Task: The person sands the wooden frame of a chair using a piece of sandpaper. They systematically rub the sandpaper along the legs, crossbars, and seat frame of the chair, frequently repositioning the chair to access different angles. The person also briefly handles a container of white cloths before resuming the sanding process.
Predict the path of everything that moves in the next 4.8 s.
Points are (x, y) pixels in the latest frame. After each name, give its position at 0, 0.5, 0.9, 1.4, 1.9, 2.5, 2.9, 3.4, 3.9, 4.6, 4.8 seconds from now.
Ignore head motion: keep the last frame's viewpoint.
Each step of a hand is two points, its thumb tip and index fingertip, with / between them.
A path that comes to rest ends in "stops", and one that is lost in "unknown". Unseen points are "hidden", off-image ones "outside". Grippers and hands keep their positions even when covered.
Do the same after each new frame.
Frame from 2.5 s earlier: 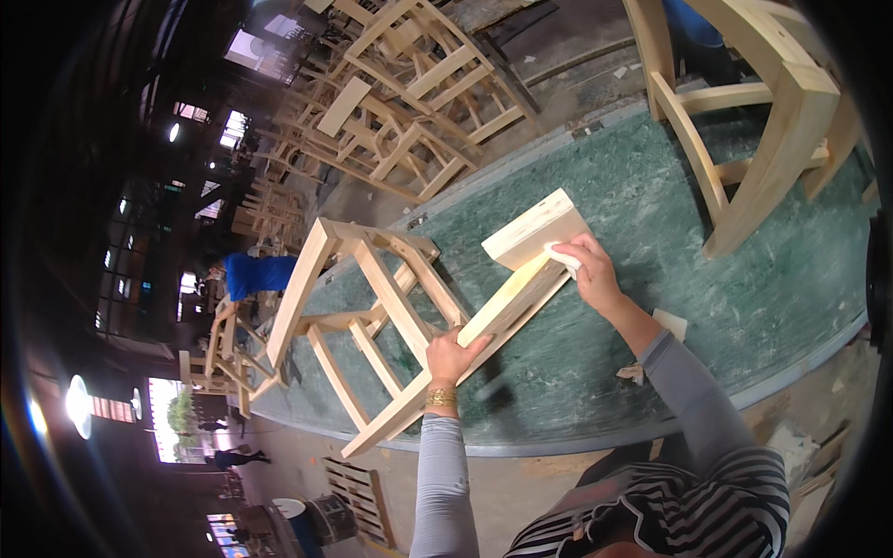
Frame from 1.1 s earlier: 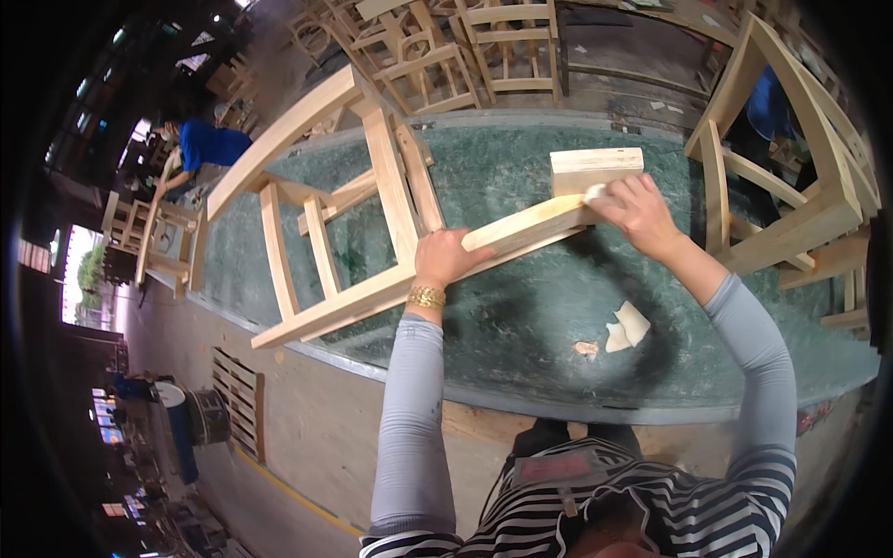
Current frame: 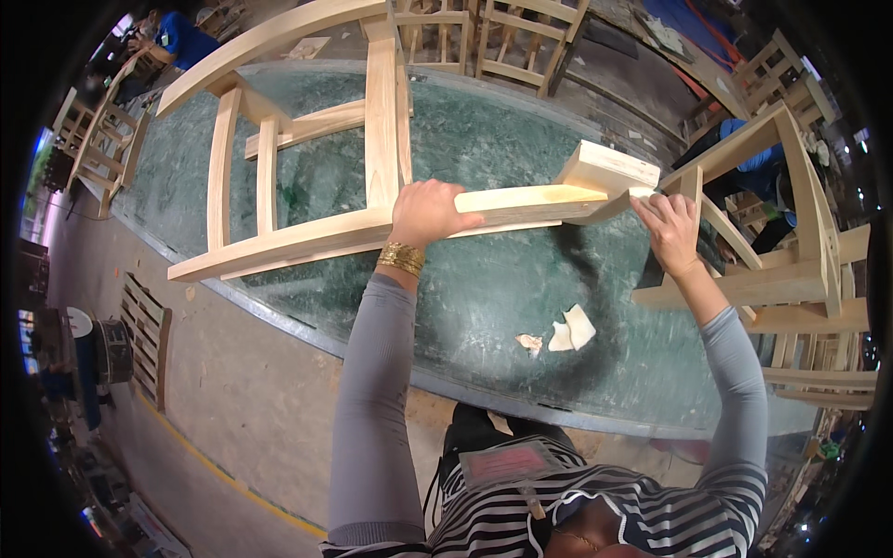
wooden chair frame: (377, 174) (385, 165) (381, 173) (391, 166) (404, 158) (408, 154) (411, 165) (391, 155) (397, 153) (406, 137) (401, 142)
folded sandpaper sheet: (645, 194) (621, 198) (562, 184) (590, 194) (609, 221) (569, 262) (588, 220) (584, 309) (589, 307) (597, 305) (597, 305)
left hand: (479, 220)/(458, 199) (480, 220)/(454, 202) (476, 223)/(448, 203) (470, 224)/(442, 203) (463, 225)/(433, 201) (444, 222)/(419, 199) (440, 223)/(410, 199) (444, 224)/(416, 195) (360, 185)/(319, 163) (320, 189)/(339, 189) (300, 209)/(323, 203)
right hand: (641, 218)/(624, 194) (627, 217)/(613, 197) (567, 203)/(561, 195) (595, 211)/(585, 196) (606, 233)/(600, 214) (570, 262)/(567, 246) (580, 228)/(581, 208) (579, 300)/(589, 290) (618, 206)/(637, 192) (607, 198)/(598, 192) (606, 197)/(599, 189)

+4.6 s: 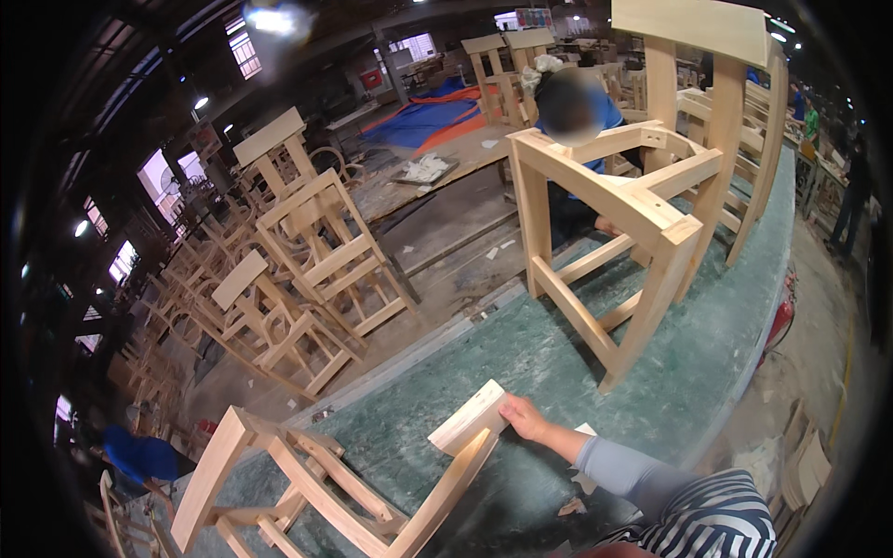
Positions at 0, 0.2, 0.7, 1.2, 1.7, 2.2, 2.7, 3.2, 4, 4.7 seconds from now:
wooden chair frame: (349, 502) (350, 507) (370, 521) (360, 499) (325, 463) (335, 452) (329, 455) (340, 469) (330, 474) (323, 485)
small crumpled sandpaper wad: (572, 506) (572, 506) (572, 506) (572, 506) (572, 506) (572, 506) (572, 506) (569, 497) (498, 376) (469, 388)
left hand: outside/(350, 545) outside outside outside (206, 527)/(208, 506) (222, 419)/(201, 409) (221, 385)/(211, 396) (233, 395)/(224, 408) (255, 418)/(255, 450) (258, 419)/(257, 449)
right hand: (495, 404)/(490, 398) (494, 405)/(489, 397) (512, 371)/(511, 379) (447, 291)/(478, 318) (457, 297)/(458, 306) (448, 321)/(458, 319) (554, 436)/(554, 435) (573, 498)/(565, 495) (499, 385)/(498, 376) (474, 395)/(468, 388)

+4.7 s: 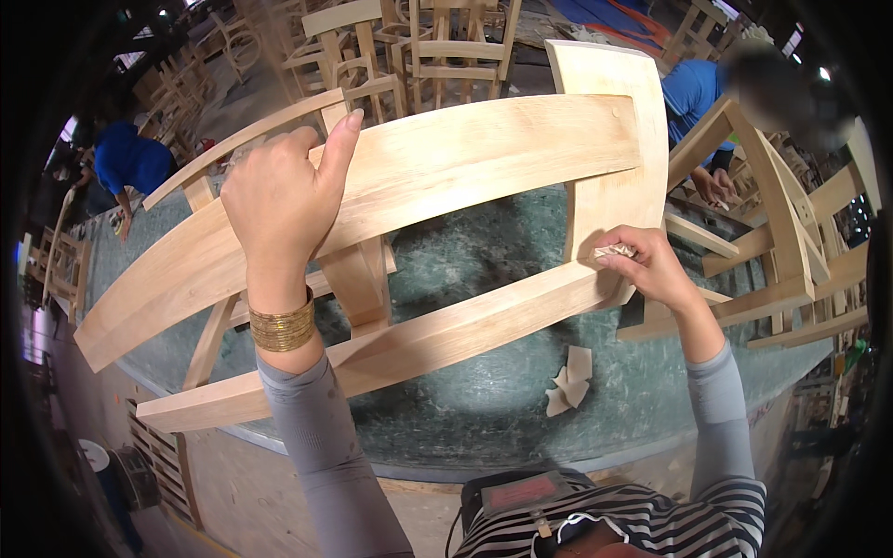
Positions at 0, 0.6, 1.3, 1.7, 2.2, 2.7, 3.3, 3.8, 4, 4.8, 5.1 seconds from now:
wooden chair frame: (384, 258) (373, 272) (388, 266) (390, 264) (390, 263) (402, 259) (422, 253) (411, 257) (410, 259) (411, 249) (410, 246)
small crumpled sandpaper wad: (614, 251) (608, 254) (597, 254) (593, 254) (595, 254) (606, 249) (624, 251) (627, 245) (626, 248) (613, 246) (633, 239)
left hand: (358, 119)/(310, 165) (355, 120)/(315, 144) (350, 119)/(307, 157) (353, 119)/(305, 162) (347, 119)/(307, 144) (334, 117)/(301, 138) (330, 112)/(294, 156) (328, 111)/(294, 152) (329, 112)/(296, 152) (325, 105)/(293, 144) (323, 104)/(293, 134)
right hand: (603, 259)/(600, 249) (598, 258)/(601, 249) (594, 261)/(592, 250) (592, 258)/(590, 251) (593, 259)/(589, 250) (604, 258)/(600, 249) (615, 256)/(612, 252) (609, 254)/(602, 245) (615, 253)/(608, 246) (612, 246)/(601, 243) (630, 242)/(617, 241)

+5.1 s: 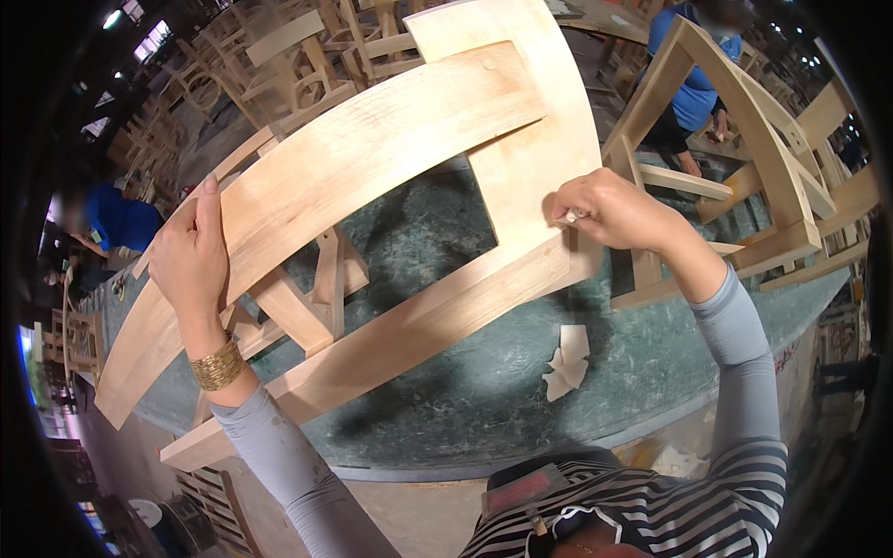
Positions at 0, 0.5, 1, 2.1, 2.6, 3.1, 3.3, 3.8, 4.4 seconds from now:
wooden chair frame: (332, 276) (339, 269) (336, 265) (296, 245) (297, 243) (295, 243) (297, 241) (301, 243) (304, 244)
small crumpled sandpaper wad: (571, 215) (570, 208) (617, 207) (543, 224) (532, 217) (528, 211) (541, 234) (533, 213) (560, 244)
left hand: (210, 177)/(207, 203) (205, 175)/(201, 212) (197, 173)/(194, 206) (171, 177)/(183, 207) (173, 178)/(181, 210) (172, 178)/(180, 210) (172, 178)/(180, 210) (173, 180)/(181, 218) (173, 180)/(182, 218)
right hand: (577, 216)/(559, 219) (571, 211)/(555, 210) (597, 218)/(599, 214) (536, 220)/(538, 203) (529, 219)/(533, 203) (530, 221)/(532, 205) (535, 231)/(536, 215) (531, 219)/(534, 204) (550, 235)/(551, 224)

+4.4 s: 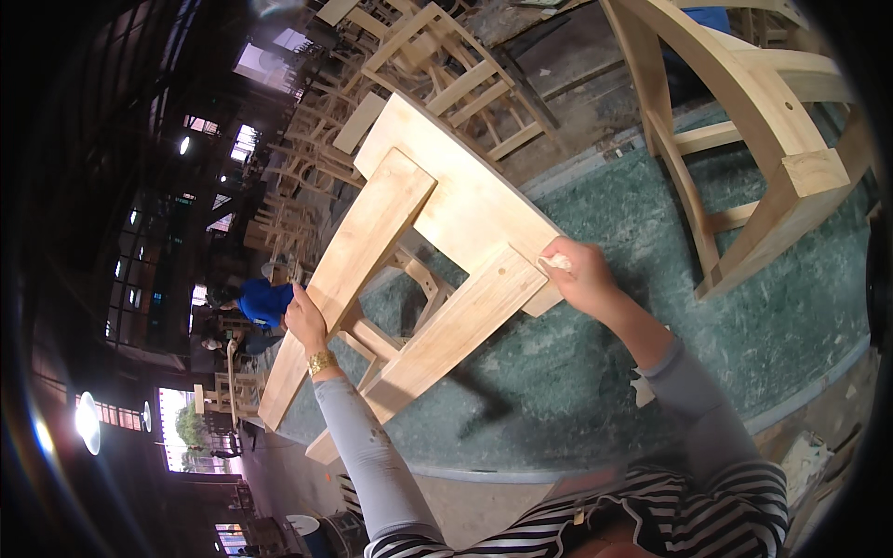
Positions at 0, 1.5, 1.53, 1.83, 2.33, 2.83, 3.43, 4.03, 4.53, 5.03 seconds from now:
wooden chair frame: (395, 300) (383, 326) (383, 326) (381, 314) (379, 309) (382, 313) (402, 315) (400, 313) (391, 304) (385, 308)
folded sandpaper sheet: (662, 335) (662, 335) (662, 335) (662, 335) (662, 335) (662, 335) (662, 335) (646, 336) (617, 264) (409, 129)
small crumpled sandpaper wad: (555, 262) (468, 162) (466, 163) (448, 162) (444, 158) (439, 160) (701, 362) (745, 341) stops
right hand: (543, 257)/(542, 248) (450, 168)/(449, 162) (450, 168)/(447, 162) (443, 164)/(436, 154) (442, 162)/(437, 153) (445, 164)/(434, 155) (692, 365)/(694, 352) (654, 333)/(658, 321) (617, 249)/(610, 238) (405, 146)/(420, 131)

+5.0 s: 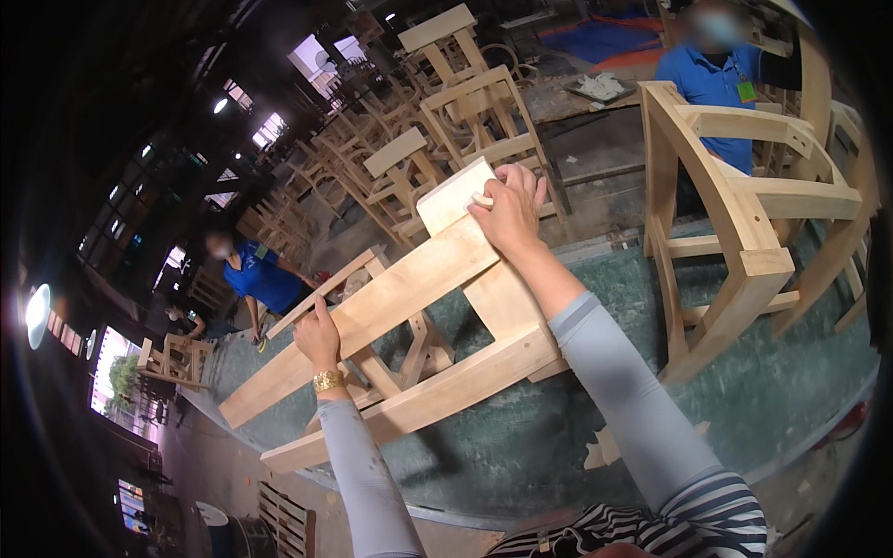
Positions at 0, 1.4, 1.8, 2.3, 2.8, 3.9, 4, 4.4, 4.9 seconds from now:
folded sandpaper sheet: (483, 198) (509, 258) (509, 296) (486, 232) (464, 285) (466, 202) (483, 221) (465, 168) (495, 221)
left hand: (319, 295)/(324, 316) (320, 292)/(324, 310) (321, 290)/(324, 309) (321, 289)/(324, 304) (322, 289)/(326, 308) (328, 284)/(330, 305) (329, 281)/(330, 302) stops
right hand: (472, 211)/(489, 203) (512, 228)/(497, 216) (513, 285)/(500, 276) (493, 229)/(481, 222) (489, 290)/(479, 284) (480, 201)/(472, 196) (496, 224)/(494, 223) (484, 179)/(465, 169) (507, 215)/(489, 210)

